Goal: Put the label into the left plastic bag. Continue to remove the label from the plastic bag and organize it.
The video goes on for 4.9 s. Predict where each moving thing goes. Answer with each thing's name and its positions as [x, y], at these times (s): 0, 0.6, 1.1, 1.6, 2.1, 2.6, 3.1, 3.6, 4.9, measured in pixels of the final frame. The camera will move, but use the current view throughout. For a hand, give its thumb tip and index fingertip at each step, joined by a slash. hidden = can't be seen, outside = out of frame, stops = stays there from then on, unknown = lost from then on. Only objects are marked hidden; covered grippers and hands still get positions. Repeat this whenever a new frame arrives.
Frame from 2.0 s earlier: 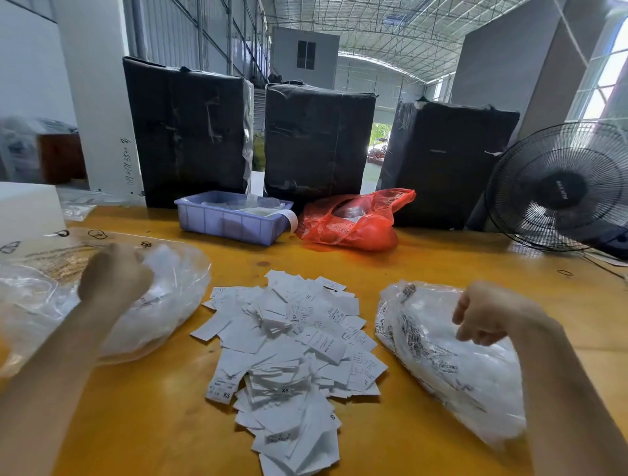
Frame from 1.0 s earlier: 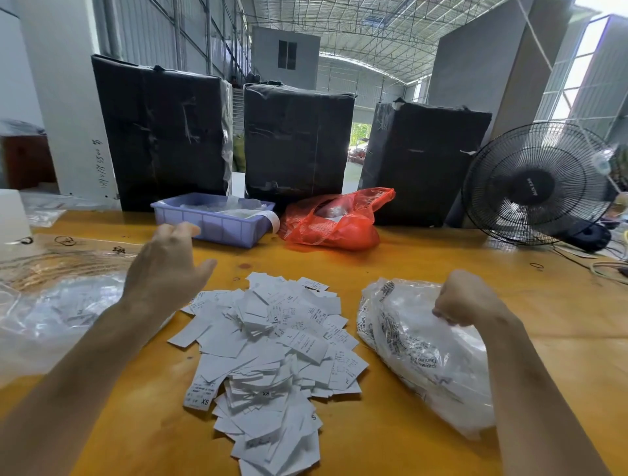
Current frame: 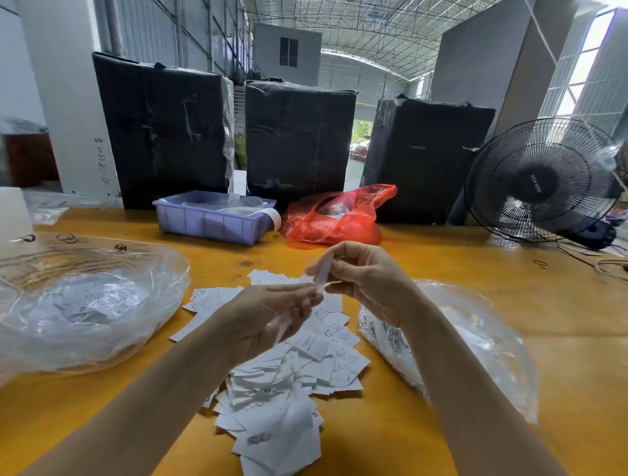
white printed label: hidden hidden hidden hidden [299, 332] [311, 309] [304, 311] [295, 297] [313, 286]
small clear plastic sleeve: [320, 275] [299, 299] [278, 295] [274, 283] [271, 282] [270, 278] [281, 289] [287, 305] [285, 302]
left hand: [313, 291]/[324, 293] [273, 320]/[305, 311] [279, 315]/[273, 284] [284, 290]/[289, 297] [291, 287]/[277, 292] [285, 300]/[274, 278] [295, 311]/[285, 292] [299, 301]/[295, 304] [293, 293]/[293, 297]
right hand: [324, 263]/[319, 265] [466, 318]/[466, 325] [294, 336]/[310, 322] [308, 336]/[305, 321] [291, 346]/[300, 325] [303, 291]/[295, 301] [283, 292]/[286, 302] [281, 315]/[288, 315] [301, 289]/[305, 270]

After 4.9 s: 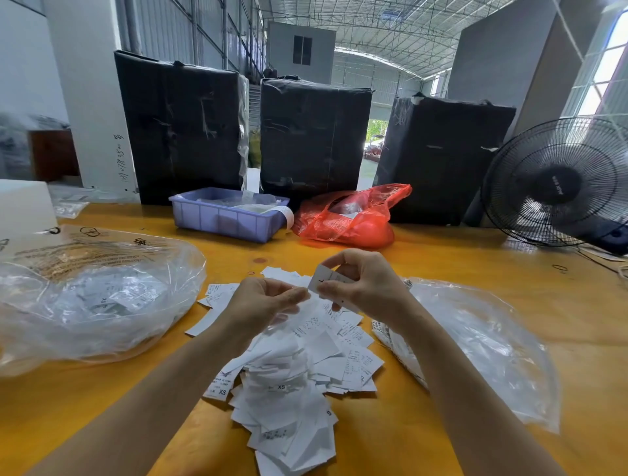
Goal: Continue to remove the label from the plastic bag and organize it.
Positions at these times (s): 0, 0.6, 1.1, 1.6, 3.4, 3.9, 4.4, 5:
white printed label: [329, 285] [326, 296] [322, 311] [300, 306] [259, 276] [126, 273] hidden hidden
small clear plastic sleeve: [300, 299] [301, 301] [309, 313] [298, 308] [257, 277] [125, 274] hidden hidden
left hand: [309, 290]/[308, 295] [309, 289]/[310, 294] [320, 296]/[318, 307] [308, 279]/[309, 284] [253, 274]/[250, 280] [83, 264]/[71, 256] [189, 253]/[160, 229] [287, 270]/[280, 244]
right hand: [317, 287]/[321, 268] [317, 303]/[317, 286] [308, 329]/[313, 279] [309, 302]/[311, 283] [397, 274]/[394, 278] [445, 342]/[452, 333] [431, 293]/[444, 294] [439, 304]/[436, 307]

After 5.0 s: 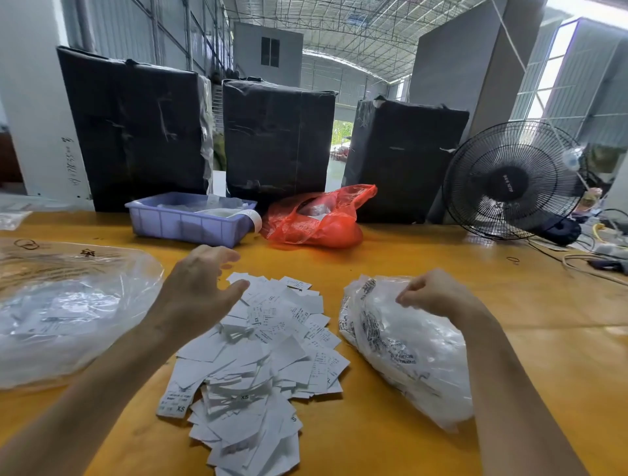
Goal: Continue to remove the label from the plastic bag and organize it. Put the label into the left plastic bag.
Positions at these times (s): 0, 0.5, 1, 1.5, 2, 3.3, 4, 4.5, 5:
white printed label: hidden hidden hidden hidden hidden [296, 277] [285, 297] [286, 301] [289, 322]
small clear plastic sleeve: hidden [344, 256] [278, 290] [273, 315] [258, 300] [263, 297] [262, 303] [265, 306] [273, 321]
left hand: [248, 276]/[240, 249] [307, 280]/[295, 275] [280, 293]/[277, 295] [284, 333]/[279, 310] [258, 298]/[252, 305] [263, 291]/[262, 293] [270, 300]/[266, 299] [268, 305]/[264, 303] [277, 317]/[274, 315]
right hand: [402, 301]/[399, 304] [336, 262]/[340, 266] [276, 288]/[282, 300] [267, 309]/[274, 314] [279, 363]/[278, 326] [281, 289]/[282, 293] [280, 289]/[286, 297] [283, 295]/[290, 304] [276, 326]/[290, 330]

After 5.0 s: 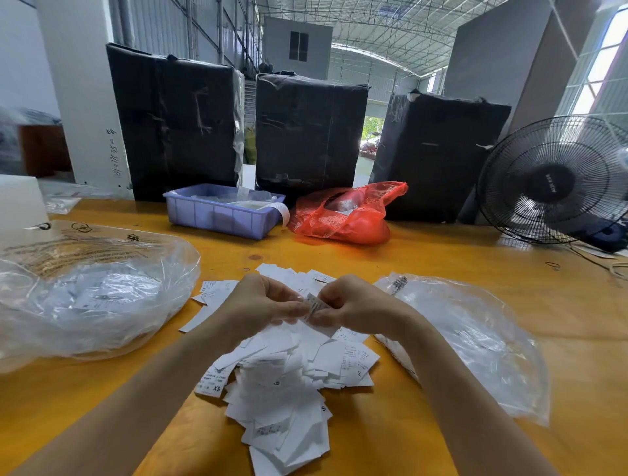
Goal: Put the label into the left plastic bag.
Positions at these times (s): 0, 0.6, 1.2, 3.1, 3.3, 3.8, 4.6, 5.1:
white printed label: [320, 314] [316, 325] [302, 303] [275, 277] [154, 252] hidden hidden hidden
small clear plastic sleeve: [304, 312] [307, 319] [299, 303] [273, 278] [152, 253] hidden hidden hidden
small clear plastic sleeve: hidden hidden hidden hidden hidden hidden [389, 255] [319, 275]
left hand: [308, 308]/[305, 306] [312, 304]/[310, 311] [303, 285]/[305, 285] [272, 274]/[267, 279] [147, 250]/[147, 254] unknown
right hand: [307, 317]/[320, 321] [306, 341]/[308, 290] [308, 287]/[307, 280] [324, 275]/[324, 278] [401, 275]/[402, 282] unknown

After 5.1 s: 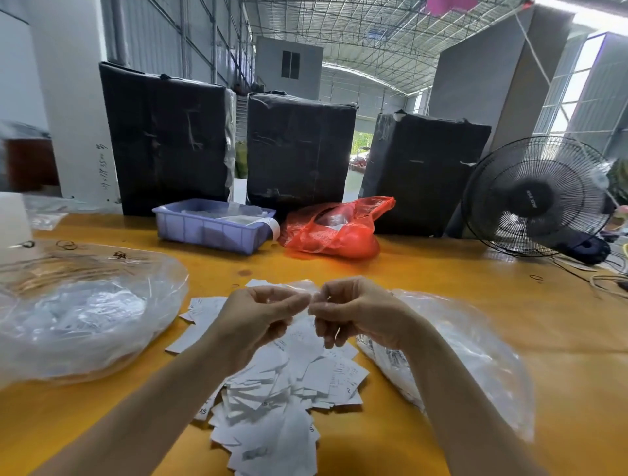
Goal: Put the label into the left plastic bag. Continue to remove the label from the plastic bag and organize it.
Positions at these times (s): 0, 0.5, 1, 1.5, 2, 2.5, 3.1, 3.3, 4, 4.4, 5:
white printed label: hidden hidden [302, 345] [310, 345] [316, 348] [326, 315] [291, 340] [297, 343] [321, 312] [328, 309] [308, 324]
small clear plastic sleeve: [307, 292] [277, 296] [270, 298] [267, 300] [270, 308] [289, 316] [285, 328] [290, 328] [291, 327] [297, 334] [294, 324]
left hand: [312, 301]/[309, 306] [281, 303]/[277, 302] [273, 294]/[270, 300] [271, 295]/[267, 304] [277, 308]/[276, 310] [294, 305]/[299, 314] [302, 315]/[300, 314] [308, 315]/[311, 312] [300, 321]/[293, 327] [308, 329]/[300, 331] [305, 321]/[303, 326]
right hand: [310, 311]/[310, 313] [293, 356]/[299, 337] [292, 333]/[295, 328] [317, 324]/[312, 321] [309, 347]/[308, 345] [339, 307]/[327, 302] [277, 332]/[284, 334] [282, 333]/[285, 337] [316, 313]/[323, 301] [327, 309]/[327, 295] [308, 316]/[303, 321]

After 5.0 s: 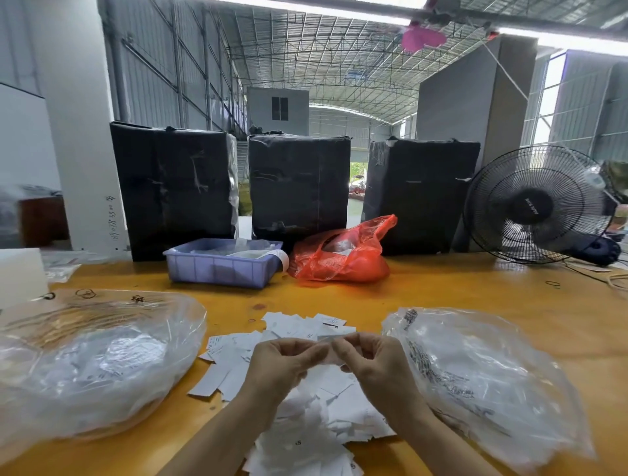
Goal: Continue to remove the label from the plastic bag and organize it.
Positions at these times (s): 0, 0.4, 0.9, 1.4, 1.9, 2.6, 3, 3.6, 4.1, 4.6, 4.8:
white printed label: [334, 349] [347, 332] [345, 336] [339, 347] [336, 350] [336, 356] [334, 355] [337, 351] [340, 349] stops
left hand: [332, 346]/[329, 352] [325, 349]/[324, 353] [331, 352]/[330, 358] [319, 347]/[320, 350] [309, 326]/[317, 345] [320, 333]/[327, 352] [318, 331]/[327, 346] [321, 334]/[328, 341] [321, 337]/[329, 350] [318, 340]/[328, 348] [316, 336]/[325, 344]
right hand: [333, 342]/[328, 348] [343, 334]/[344, 325] [341, 336]/[340, 327] [334, 347]/[333, 340] [335, 350]/[331, 345] [329, 355]/[330, 335] [332, 353]/[339, 334] [335, 344]/[339, 335] [339, 342]/[342, 333] [340, 342]/[343, 336] [343, 341]/[345, 338]

